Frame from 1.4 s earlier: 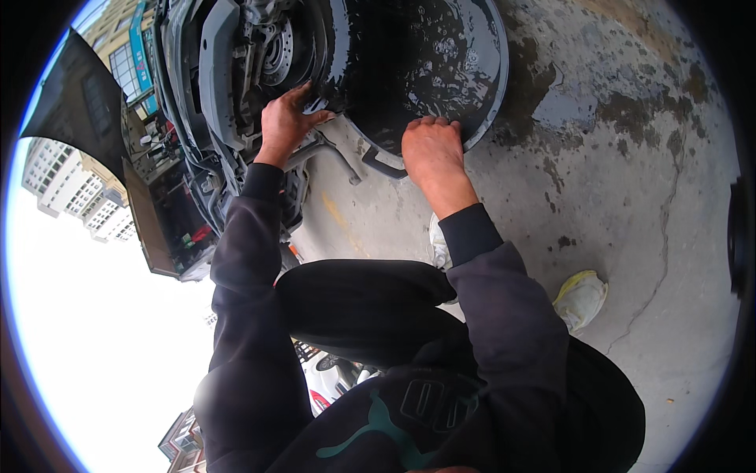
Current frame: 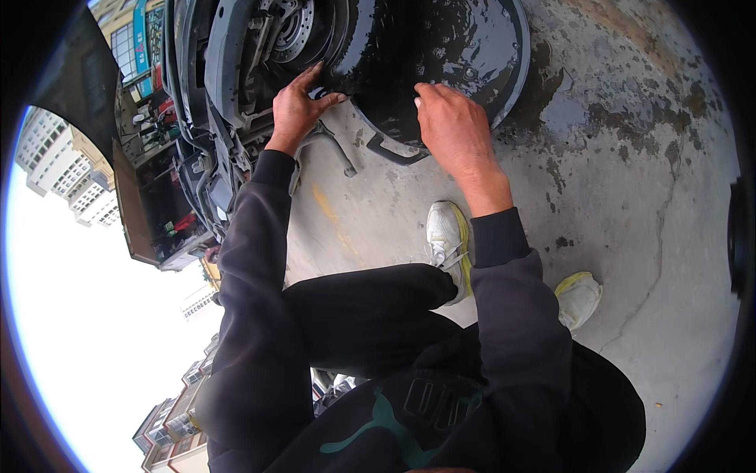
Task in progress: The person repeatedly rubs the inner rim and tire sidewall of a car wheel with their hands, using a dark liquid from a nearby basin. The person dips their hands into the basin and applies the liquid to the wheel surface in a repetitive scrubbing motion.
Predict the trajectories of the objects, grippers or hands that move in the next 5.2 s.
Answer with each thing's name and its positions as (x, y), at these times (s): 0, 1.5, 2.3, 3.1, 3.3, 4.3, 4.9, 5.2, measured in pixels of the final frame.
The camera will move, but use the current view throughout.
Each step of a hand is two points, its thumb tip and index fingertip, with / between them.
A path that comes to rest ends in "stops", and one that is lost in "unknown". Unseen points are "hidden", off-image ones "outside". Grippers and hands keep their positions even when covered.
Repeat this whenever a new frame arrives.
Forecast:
scooter wheel with black tire and brake disc: (312, 28) (319, 30) (321, 22) (321, 24) (325, 20) (317, 21) stops
left hand: (343, 98)/(320, 64) (396, 36)/(344, 32) (348, 94)/(330, 64) (348, 98)/(331, 64) (352, 96)/(335, 59) (349, 93)/(329, 72) (345, 91)/(332, 60) (345, 91)/(330, 58)
right hand: (420, 104)/(422, 89) (491, 83)/(523, 63) (495, 39)/(496, 46) (471, 22)/(499, 20) (492, 35)/(473, 28) (323, 15)/outside (356, 104)/(352, 69) (363, 107)/(352, 70)

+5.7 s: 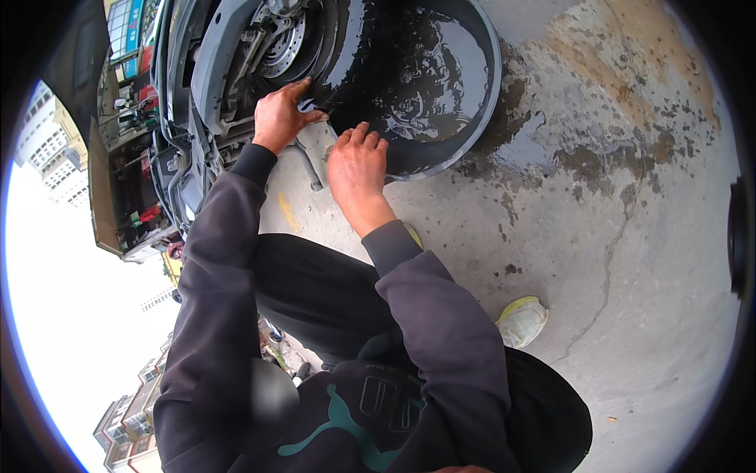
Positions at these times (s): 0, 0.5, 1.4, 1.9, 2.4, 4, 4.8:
right hand: (343, 152)/(354, 130) (354, 170)/(362, 150) (352, 167)/(361, 150) (357, 166)/(364, 151) (470, 64)/(475, 67) (461, 71)/(453, 72) (285, 116)/(305, 80)

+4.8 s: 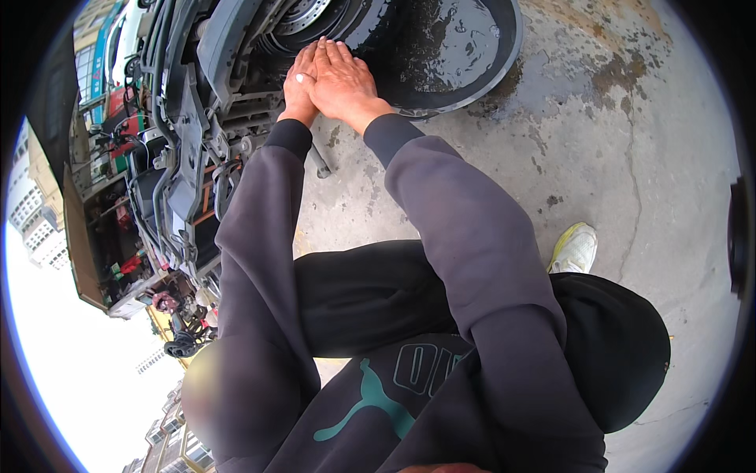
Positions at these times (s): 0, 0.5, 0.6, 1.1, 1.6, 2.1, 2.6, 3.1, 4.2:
scooter wheel with black tire and brake disc: (325, 14) (325, 15) (328, 12) (328, 3) (323, 6) (319, 11) (312, 18) (313, 15) outside
left hand: (339, 64)/(330, 36) (360, 74)/(329, 37) (359, 74)/(328, 38) (336, 73)/(321, 38) (349, 74)/(313, 39) (343, 81)/(310, 45) (339, 88)/(305, 51) (340, 85)/(307, 50) (388, 66)/(378, 23)
right hand: (309, 71)/(328, 38) (468, 42)/(455, 44) (449, 31)/(425, 29) (342, 78)/(336, 49) (485, 54)/(523, 39) (482, 58)/(507, 56) (488, 45)/(505, 46) (491, 45)/(500, 42) (495, 44)/(498, 44)

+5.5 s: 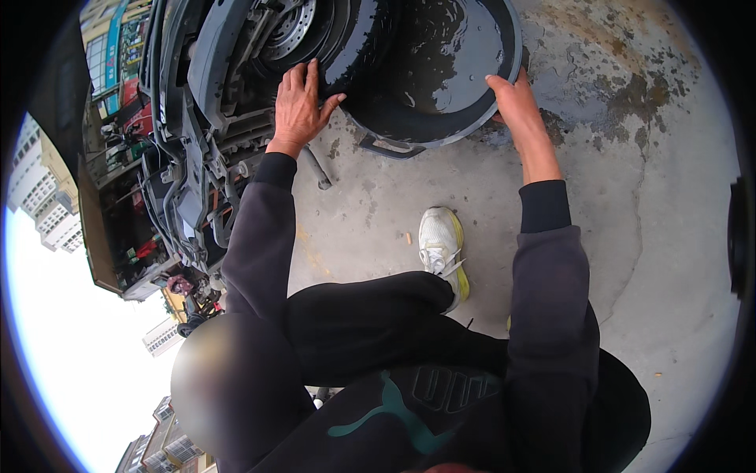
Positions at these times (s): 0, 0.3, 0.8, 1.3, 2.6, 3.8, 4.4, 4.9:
left hand: (344, 93)/(314, 57) (393, 35)/(343, 24) (340, 97)/(306, 61) (340, 100)/(308, 66) (335, 101)/(303, 66) (324, 111)/(307, 72) (327, 99)/(299, 67) (338, 97)/(301, 59)
right hand: (487, 76)/(502, 60) (487, 76)/(503, 58) (449, 28)/(461, 26) (381, 17)/(365, 18) (419, 44)/(391, 44) (322, 100)/(312, 71) (330, 125)/(323, 93) (494, 56)/(527, 48)

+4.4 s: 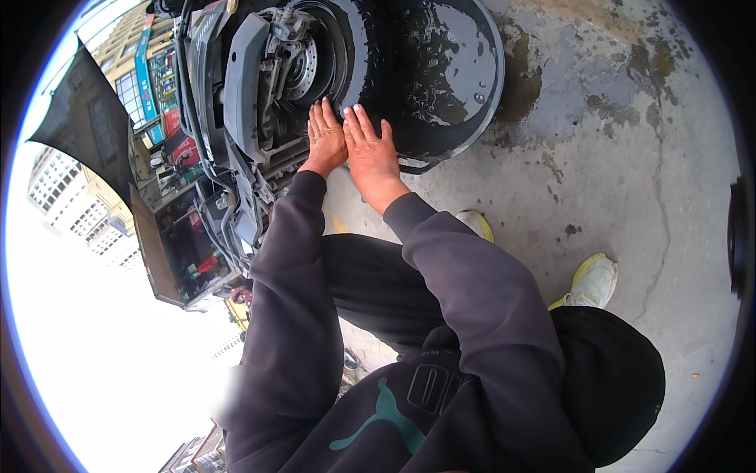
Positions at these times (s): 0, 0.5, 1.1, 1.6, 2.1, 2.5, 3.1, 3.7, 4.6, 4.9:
left hand: (354, 123)/(324, 97) (364, 119)/(324, 89) (345, 126)/(328, 88) (362, 120)/(327, 90) (375, 105)/(338, 85) (388, 39)/(342, 44) (378, 106)/(348, 65) (354, 101)/(340, 77) (358, 103)/(349, 79) (363, 115)/(338, 85)
right hand: (358, 148)/(347, 119) (488, 62)/(518, 46) (490, 82)/(506, 70) (487, 81)/(506, 69) (490, 93)/(506, 77) (492, 86)/(517, 67) (477, 52)/(467, 53) (317, 106)/(335, 73) (303, 114)/(331, 81) (441, 47)/(449, 47)

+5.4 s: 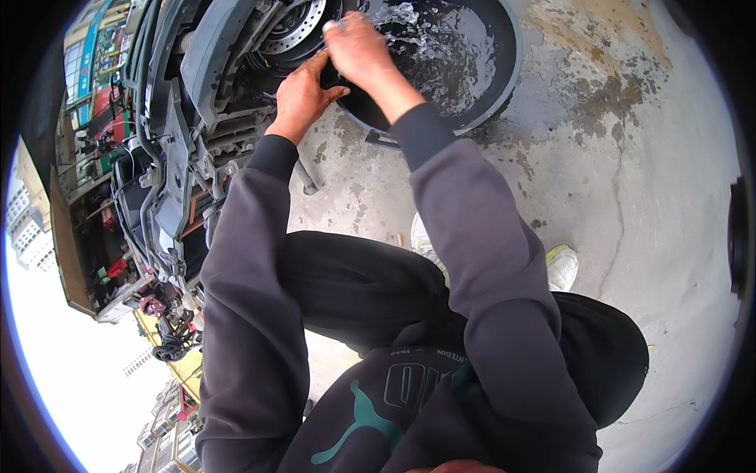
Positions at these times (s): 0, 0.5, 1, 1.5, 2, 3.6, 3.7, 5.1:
left hand: (348, 88)/(332, 53) (330, 85)/(325, 51) (328, 84)/(321, 50) (339, 93)/(317, 50) (340, 93)/(318, 48) (374, 57)/(332, 47) (377, 52)/(333, 43) (352, 72)/(339, 47)
right hand: (347, 26)/(348, 17) (338, 82)/(332, 49) (335, 112)/(332, 80) (357, 132)/(363, 110) (382, 140)/(387, 134) (383, 140)/(388, 136) (381, 141)/(386, 137) outside

